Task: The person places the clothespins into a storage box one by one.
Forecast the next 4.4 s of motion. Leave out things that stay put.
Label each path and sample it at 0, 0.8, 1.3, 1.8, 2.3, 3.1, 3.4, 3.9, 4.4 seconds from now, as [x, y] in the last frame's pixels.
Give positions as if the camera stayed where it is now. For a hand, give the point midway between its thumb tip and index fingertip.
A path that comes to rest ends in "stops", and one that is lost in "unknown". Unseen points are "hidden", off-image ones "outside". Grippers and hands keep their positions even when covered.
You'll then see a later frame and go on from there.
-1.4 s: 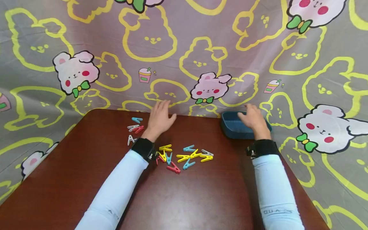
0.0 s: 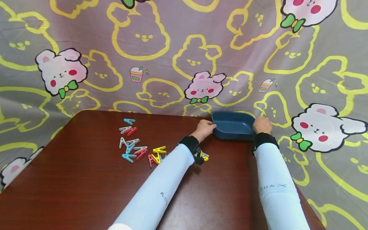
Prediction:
dark blue storage box: [234, 126] [219, 126] [207, 126] [189, 125] [175, 125] stops
left hand: [214, 124] [199, 126] [186, 122] [167, 121] [152, 121] [151, 125] [150, 125] [149, 118] [150, 120]
right hand: [260, 123] [244, 127] [234, 127] [215, 125] [201, 125] [198, 121] [198, 121] [198, 129] [199, 126]

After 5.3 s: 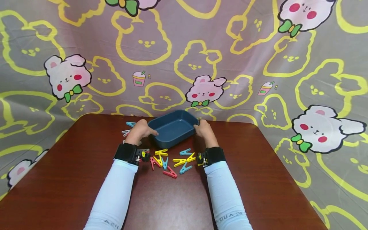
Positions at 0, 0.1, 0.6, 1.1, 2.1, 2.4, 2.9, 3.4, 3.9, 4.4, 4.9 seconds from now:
left hand: [152, 130] [152, 126] [155, 123] [154, 124] [159, 131] [159, 131] [159, 129] [134, 123] [128, 132] [129, 134] [128, 136]
right hand: [197, 123] [196, 124] [188, 131] [187, 130] [191, 127] [190, 131] [191, 127] stops

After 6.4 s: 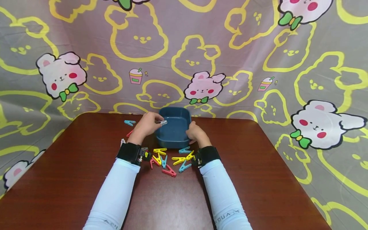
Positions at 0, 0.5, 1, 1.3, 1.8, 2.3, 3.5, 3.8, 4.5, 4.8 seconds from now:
white clothespin: [163, 122] [173, 132] [172, 137] stops
blue clothespin: [129, 122] [129, 122] [129, 122] [129, 122] [129, 122] hidden [134, 123] [133, 124] [150, 116] [165, 118]
left hand: [162, 122] [173, 133] [173, 135] [173, 134] [173, 134] [160, 116] [134, 125] [132, 125] [150, 114] [164, 116]

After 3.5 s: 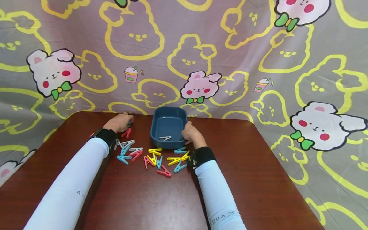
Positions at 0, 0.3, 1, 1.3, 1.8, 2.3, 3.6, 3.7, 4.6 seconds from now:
blue clothespin: [129, 123] [128, 124] [145, 116] [161, 118] [168, 129] [168, 132] stops
left hand: [129, 125] [127, 125] [146, 114] [160, 116] [168, 127] [168, 129] [170, 128] [170, 124] [131, 129]

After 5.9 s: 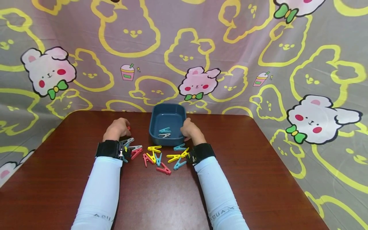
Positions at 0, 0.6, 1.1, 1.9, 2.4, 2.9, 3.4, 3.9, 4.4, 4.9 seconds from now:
red clothespin: [128, 128] [128, 128] [132, 121] [172, 122] [177, 130] [178, 134] stops
left hand: [128, 131] [127, 131] [133, 123] [173, 123] [178, 133] [178, 132] [178, 131] [171, 122] [143, 117] [127, 131]

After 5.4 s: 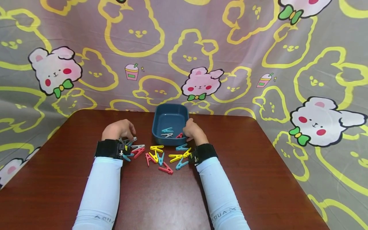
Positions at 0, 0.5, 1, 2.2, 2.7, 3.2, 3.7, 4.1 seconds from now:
white clothespin: [132, 141] [132, 139] [136, 136] [143, 127] [165, 114] [177, 127] [175, 132] [174, 132]
left hand: [133, 139] [133, 139] [139, 136] [144, 128] [165, 115] [177, 128] [175, 128] [174, 126]

